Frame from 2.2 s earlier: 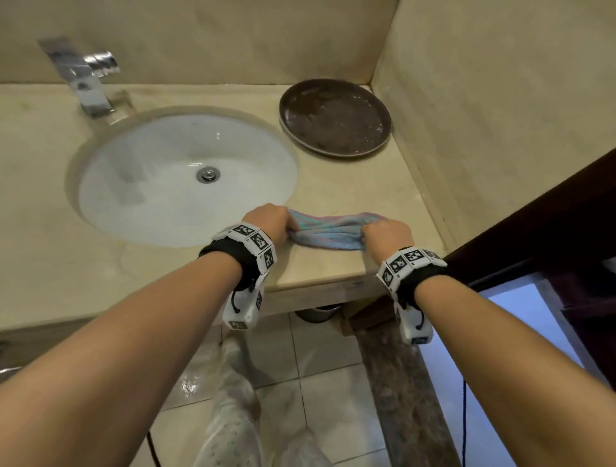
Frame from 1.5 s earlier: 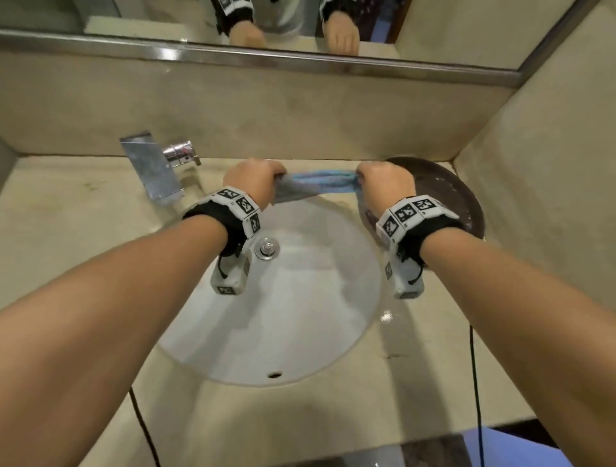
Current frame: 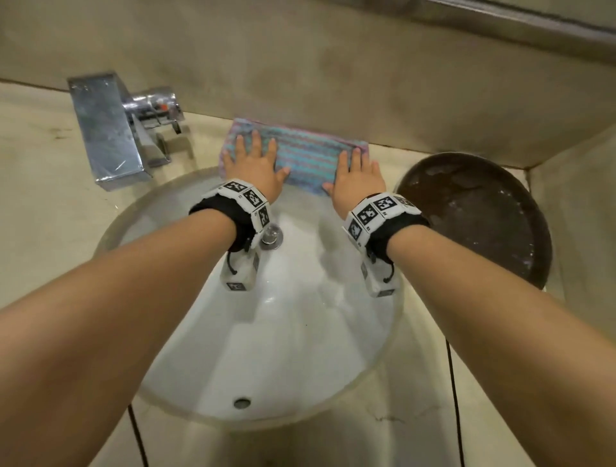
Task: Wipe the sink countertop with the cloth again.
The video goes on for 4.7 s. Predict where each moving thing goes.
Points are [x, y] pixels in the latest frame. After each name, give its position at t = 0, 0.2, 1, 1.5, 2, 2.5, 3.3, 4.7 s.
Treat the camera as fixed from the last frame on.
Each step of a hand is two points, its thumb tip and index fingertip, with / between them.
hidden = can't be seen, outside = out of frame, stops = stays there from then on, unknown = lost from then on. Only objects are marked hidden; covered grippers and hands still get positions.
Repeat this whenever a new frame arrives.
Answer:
blue and pink striped cloth: [300, 157] [337, 160] [350, 186] [347, 193] [293, 166] [228, 167] [96, 203] [8, 389]
left hand: [287, 166]/[272, 136] [324, 174]/[312, 144] [313, 191]/[326, 178] [315, 196]/[323, 174] [256, 175]/[263, 153] [185, 200]/[194, 172] [53, 221]/[51, 193] outside
right hand: [326, 181]/[346, 151] [358, 181]/[382, 156] [379, 206]/[372, 200] [376, 226]/[380, 223] [332, 193]/[341, 154] [259, 185]/[267, 142] [139, 221]/[157, 184] [70, 388]/[83, 368]

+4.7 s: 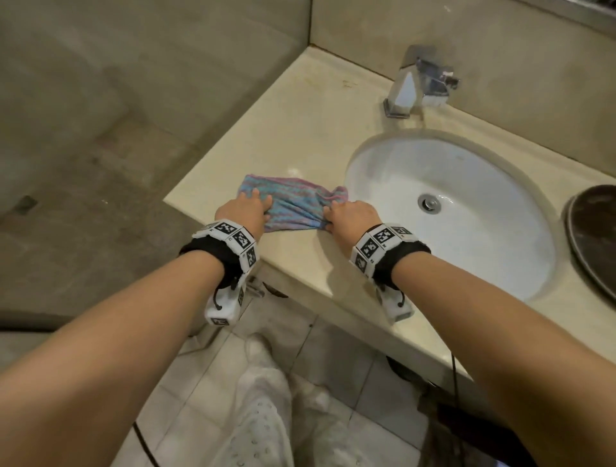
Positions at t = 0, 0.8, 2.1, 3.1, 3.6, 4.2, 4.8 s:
blue and pink striped cloth: [293, 204] [320, 256] [603, 357] outside [547, 377] [334, 257] [292, 197]
left hand: [261, 211]/[267, 195] [292, 257]/[294, 241] [569, 352]/[562, 318] [586, 386]/[601, 361] [505, 375]/[514, 344] [301, 261]/[309, 234] [263, 200]/[267, 175]
right hand: [330, 216]/[329, 214] [357, 283]/[358, 280] outside outside [556, 414]/[602, 392] [345, 286]/[379, 257] [296, 225]/[329, 197]

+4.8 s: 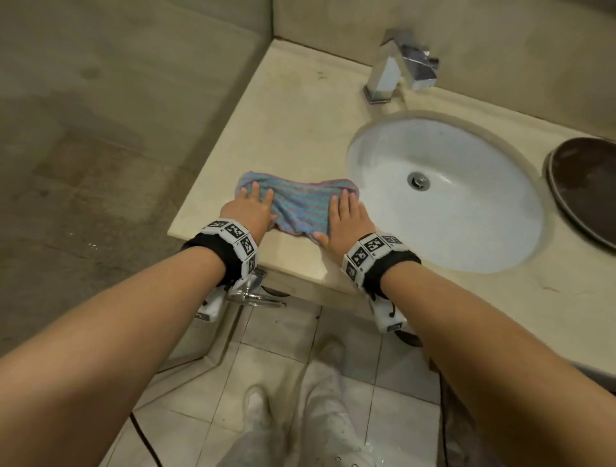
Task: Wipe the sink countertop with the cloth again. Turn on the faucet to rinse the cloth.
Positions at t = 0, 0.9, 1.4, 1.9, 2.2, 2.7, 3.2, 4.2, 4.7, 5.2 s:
blue and pink striped cloth: [300, 203] [327, 148] [390, 148] [403, 143] [412, 141] [403, 148] [409, 140] [408, 136] [408, 147] [407, 144]
left hand: [272, 211]/[269, 185] [314, 129]/[313, 122] [391, 123]/[390, 128] [406, 115]/[402, 120] [405, 115]/[401, 119] [392, 125]/[399, 118] [399, 130]/[392, 116] [396, 142]/[384, 130] [406, 120]/[401, 121] [408, 121]/[400, 117]
right hand: [311, 231]/[335, 196] [360, 150]/[359, 141] [438, 79]/[426, 77] [434, 77]/[429, 71] [433, 80]/[429, 73] [400, 129]/[394, 130] [416, 123]/[426, 110] [417, 102]/[429, 102] [414, 147]/[426, 140] [405, 123]/[400, 128]

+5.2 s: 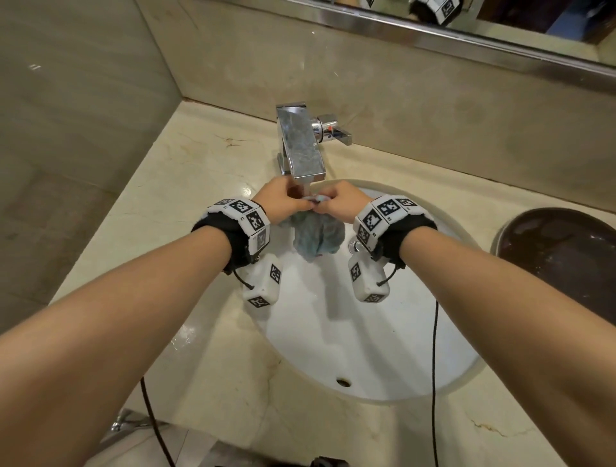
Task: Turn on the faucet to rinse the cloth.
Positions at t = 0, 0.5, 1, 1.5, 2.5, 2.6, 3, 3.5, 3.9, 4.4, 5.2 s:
blue and pink striped cloth: [317, 229] [321, 216] [315, 227] [317, 223] [318, 217] [320, 222] [313, 234] [316, 219] [305, 232] [312, 231] [312, 233]
left hand: [314, 205]/[308, 197] [300, 214]/[300, 198] [314, 209]/[316, 197] [297, 211]/[298, 201] [295, 217]/[293, 210] [298, 210]/[296, 204] [313, 209]/[316, 201] [303, 219]/[301, 194] [301, 206]/[302, 199] [308, 217]/[304, 207] [316, 212]/[321, 203]
right hand: [311, 206]/[311, 208] [332, 195]/[332, 199] [317, 208]/[324, 198] [333, 191]/[337, 197] [333, 193]/[317, 189] [339, 199]/[327, 199] [311, 221]/[312, 202] [316, 197]/[310, 194] [331, 221]/[331, 207] [318, 205]/[321, 213] [309, 224]/[319, 205]

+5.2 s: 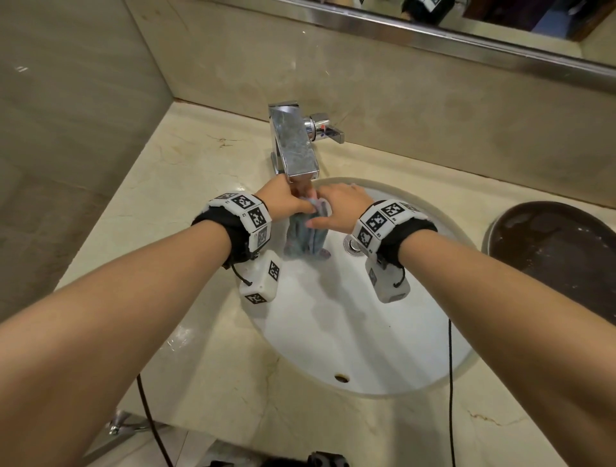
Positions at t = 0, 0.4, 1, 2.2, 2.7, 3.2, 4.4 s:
left hand: [311, 210]/[315, 201] [302, 223]/[301, 213] [293, 205]/[291, 206] [289, 206]/[287, 209] [299, 194]/[307, 186] [300, 201]/[294, 197] [290, 183]/[292, 176]
right hand: [304, 222]/[314, 204] [311, 205]/[318, 212] [319, 197]/[319, 198] [332, 193]/[328, 204] [307, 218]/[308, 215] [312, 214]/[316, 212] [303, 208]/[304, 204]

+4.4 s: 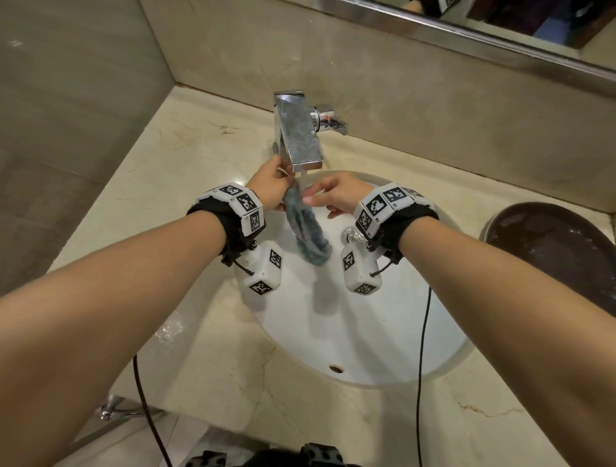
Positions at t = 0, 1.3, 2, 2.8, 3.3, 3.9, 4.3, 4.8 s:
blue and pink striped cloth: [306, 223] [312, 216] [311, 212] [313, 212] [312, 213] [309, 222] [308, 210] [300, 221]
left hand: [292, 173]/[295, 166] [302, 201]/[296, 195] [299, 205]/[293, 204] [301, 215]/[294, 197] [303, 193]/[302, 182] [306, 213]/[302, 199] [291, 205]/[293, 188] [311, 200]/[311, 189]
right hand: [304, 198]/[305, 194] [308, 180]/[323, 174] [317, 175]/[330, 184] [322, 179]/[316, 185] [311, 205]/[314, 196] [311, 202]/[307, 207] [319, 194]/[318, 196] [307, 213]/[308, 193]

